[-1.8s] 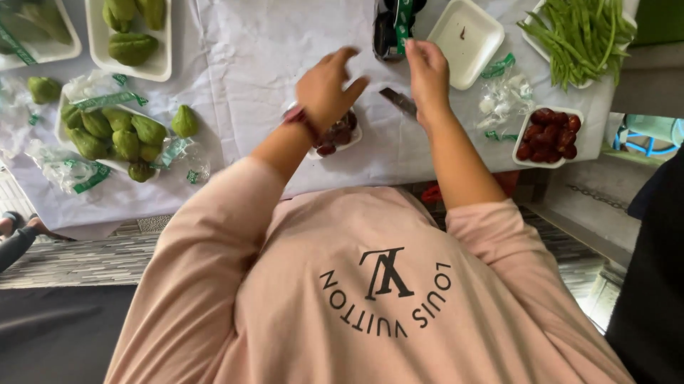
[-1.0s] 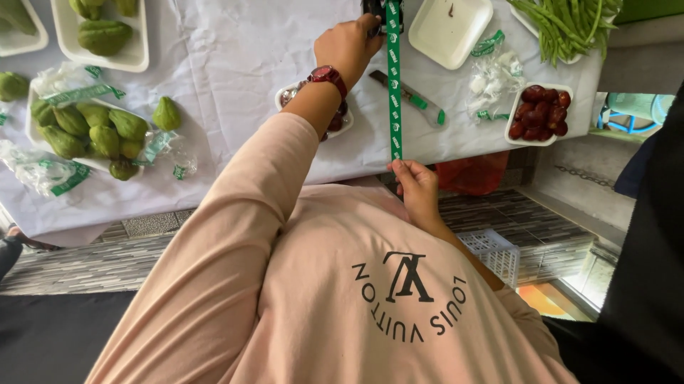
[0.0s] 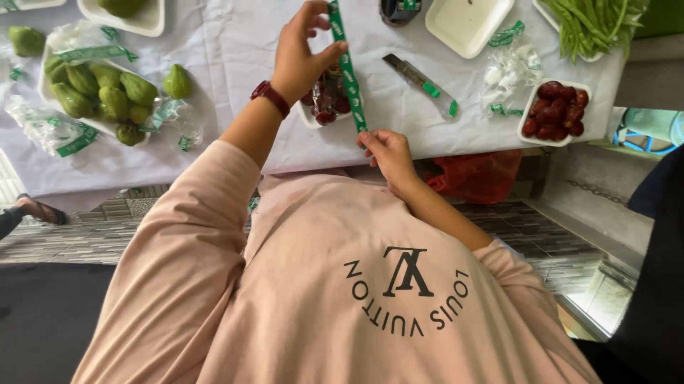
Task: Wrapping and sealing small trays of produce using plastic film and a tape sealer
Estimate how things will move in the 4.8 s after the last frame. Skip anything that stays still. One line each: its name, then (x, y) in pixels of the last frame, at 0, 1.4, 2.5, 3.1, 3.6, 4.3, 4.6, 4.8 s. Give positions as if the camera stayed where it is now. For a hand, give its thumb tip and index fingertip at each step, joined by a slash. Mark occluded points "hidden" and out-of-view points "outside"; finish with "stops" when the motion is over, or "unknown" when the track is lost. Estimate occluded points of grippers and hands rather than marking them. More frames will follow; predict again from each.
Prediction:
white tray of dark red fruit: (327, 98) (327, 85) (357, 95) (366, 99) (367, 137) (358, 160) (354, 156) (358, 124)
green printed tape strip: (347, 69) (313, 76) (356, 98) (361, 103) (366, 138) (352, 168) (348, 164) (363, 126)
left hand: (344, 46)/(332, 13) (308, 42)/(297, 33) (324, 54)/(321, 59) (322, 48)/(316, 41) (347, 78)/(348, 87) (357, 124)/(359, 130) (346, 123)/(355, 117) (316, 71)/(344, 78)
right hand: (362, 134)/(360, 146) (343, 123)/(343, 130) (375, 105)/(390, 84) (422, 77)/(391, 65) (372, 137)/(372, 97) (367, 164)/(381, 115) (366, 163)/(379, 115) (380, 98)/(383, 88)

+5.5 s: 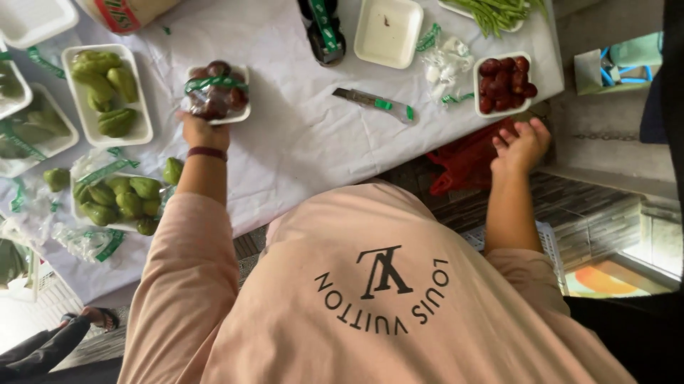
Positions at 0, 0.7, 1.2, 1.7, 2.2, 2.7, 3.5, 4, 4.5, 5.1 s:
white tray of dark red fruit: (217, 93) (253, 48) stops
white tray of dark red fruit: (504, 84) (504, 84) (504, 84) (504, 84) (504, 84) (504, 84) (501, 84) (507, 98) (466, 105) (364, 130)
Bliss plastic film roll: (128, 11) (128, 11) (135, 47) (142, 89) (294, 167) (319, 158) (326, 169) (323, 166) (312, 132) (277, 126)
green printed tape strip: (216, 83) (251, 33) stops
left hand: (179, 107)/(198, 105) (202, 35)/(209, 40) unknown
right hand: (521, 122)/(532, 119) (492, 139)/(503, 129) (494, 136)/(508, 123) (383, 117)/(375, 111) (361, 154)/(365, 147) (464, 130)/(475, 123) (518, 110)/(519, 99) (517, 132)/(522, 119) (488, 130)/(494, 114) (403, 131)/(402, 120)

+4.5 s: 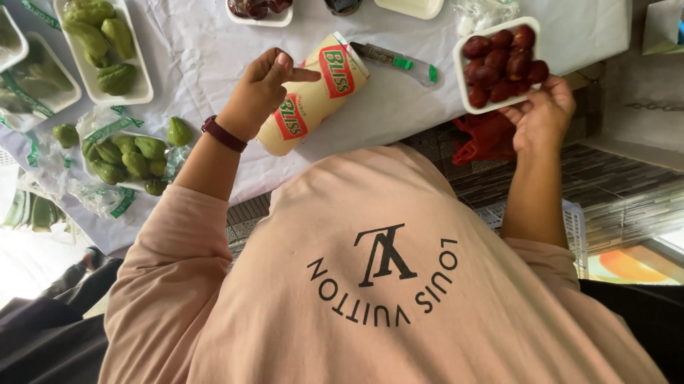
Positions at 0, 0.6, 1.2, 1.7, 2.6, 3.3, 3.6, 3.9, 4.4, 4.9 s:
white tray of dark red fruit: (500, 65) (377, 91) (314, 101) (308, 96) (301, 76) (298, 74) (297, 74) (297, 71) stops
Bliss plastic film roll: (311, 94) (288, 71) stops
left hand: (288, 53)/(283, 75) (266, 33)/(268, 29) (225, 65)/(234, 65) (225, 55)/(226, 55) (340, 141)/(332, 145) (333, 133)/(328, 134) (336, 134)/(332, 130) (338, 130)/(329, 132) (332, 128)/(330, 121) (312, 132)/(319, 130)
right hand: (524, 96)/(534, 77) (422, 95)/(422, 81) (358, 111)/(354, 98) (349, 110)/(347, 99) (339, 90)/(349, 72) (355, 74)/(345, 60) (336, 72)/(342, 60) (345, 66)/(342, 58) (350, 63)/(346, 63) (351, 55)/(347, 60)

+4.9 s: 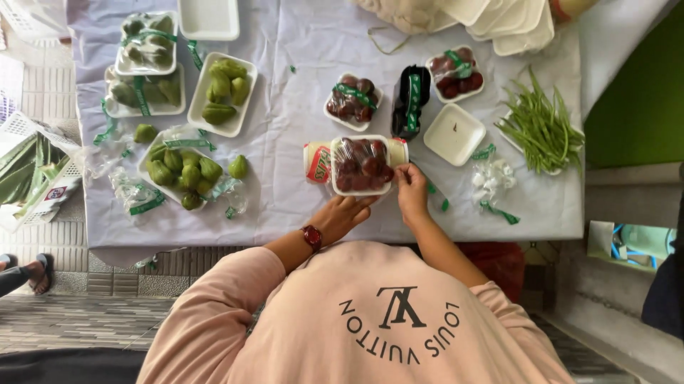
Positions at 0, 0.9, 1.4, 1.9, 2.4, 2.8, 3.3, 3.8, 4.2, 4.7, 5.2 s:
white tray of dark red fruit: (360, 164) (363, 158) (364, 155) (363, 151) (367, 152) (365, 166) (365, 177) (364, 178) (364, 180) (366, 180) (368, 186)
left hand: (358, 210)/(365, 210) (351, 202)/(370, 193) (353, 196)/(373, 185) (349, 193)/(372, 183) (350, 196)/(354, 176) (348, 198)/(344, 192) (346, 200)/(352, 191) (344, 200)/(351, 189) (343, 201)/(350, 190) (342, 202)/(349, 191) (340, 214)/(346, 197)
right hand: (399, 170)/(395, 172) (391, 179)/(387, 174) (388, 171)/(385, 161) (371, 156)/(383, 154) (378, 161)/(388, 158) (376, 178)/(386, 170) (390, 202)/(386, 186) (402, 180)/(399, 183) (399, 179)/(393, 184) (398, 179)/(387, 183) (404, 188)/(394, 180)

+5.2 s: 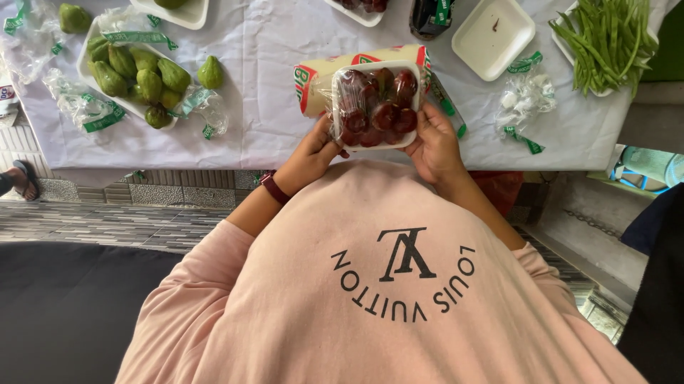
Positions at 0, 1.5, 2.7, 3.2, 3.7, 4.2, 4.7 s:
white tray of dark red fruit: (375, 106) (357, 39) (368, 52) (354, 58) (347, 61) outside (335, 51)
Bliss plastic film roll: (361, 77) (361, 77) (361, 77) (361, 77) (363, 125) (362, 122) (416, 98)
green utility knife: (447, 106) hidden (462, 125) (537, 119) (459, 108) stops
left hand: (338, 141)/(346, 118) (359, 65)/(358, 39) (368, 92)/(367, 51) (351, 92)/(354, 55) (337, 90)/(343, 51) (291, 42)/outside (295, 74)/(338, 62)
right hand: (421, 110)/(408, 98) (396, 36)/(388, 24) (421, 124)/(413, 115) (490, 121)/(480, 99) (351, 119)/(364, 110) (349, 135)/(345, 128) (403, 102)/(365, 73)

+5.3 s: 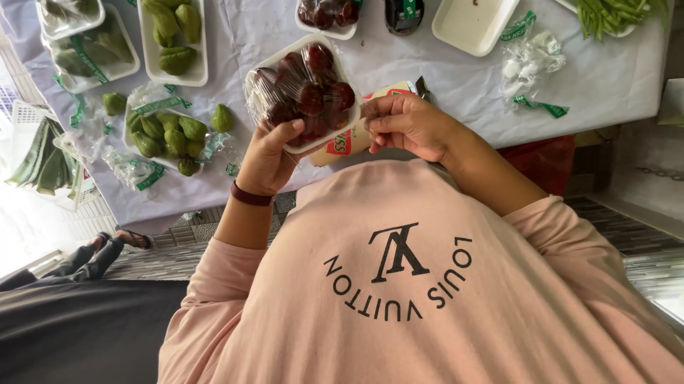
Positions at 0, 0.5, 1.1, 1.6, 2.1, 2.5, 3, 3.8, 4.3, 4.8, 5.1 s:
white tray of dark red fruit: (302, 94) (335, 114) (345, 133) (337, 132) (356, 133) (381, 124) (371, 118) (357, 137) (361, 141) (367, 144) (368, 144)
left hand: (304, 117)/(305, 92) (336, 147)/(333, 118) (281, 126)/(350, 112) (273, 132)/(328, 106) (289, 114)/(350, 103) (315, 91)/(363, 92) (276, 57)/(347, 66) (329, 105)/(356, 123) (330, 113)/(356, 132) (346, 119)/(363, 136) (345, 120)/(362, 137)
right hand: (371, 126)/(364, 121) (405, 95)/(384, 100) (401, 85)/(402, 96) (394, 74)/(395, 87) (373, 109)/(363, 94) (377, 92)/(361, 90) (395, 74)/(372, 74) (375, 78)/(373, 80) (370, 94)/(368, 95) (357, 87)/(371, 91) (373, 108)/(373, 95)

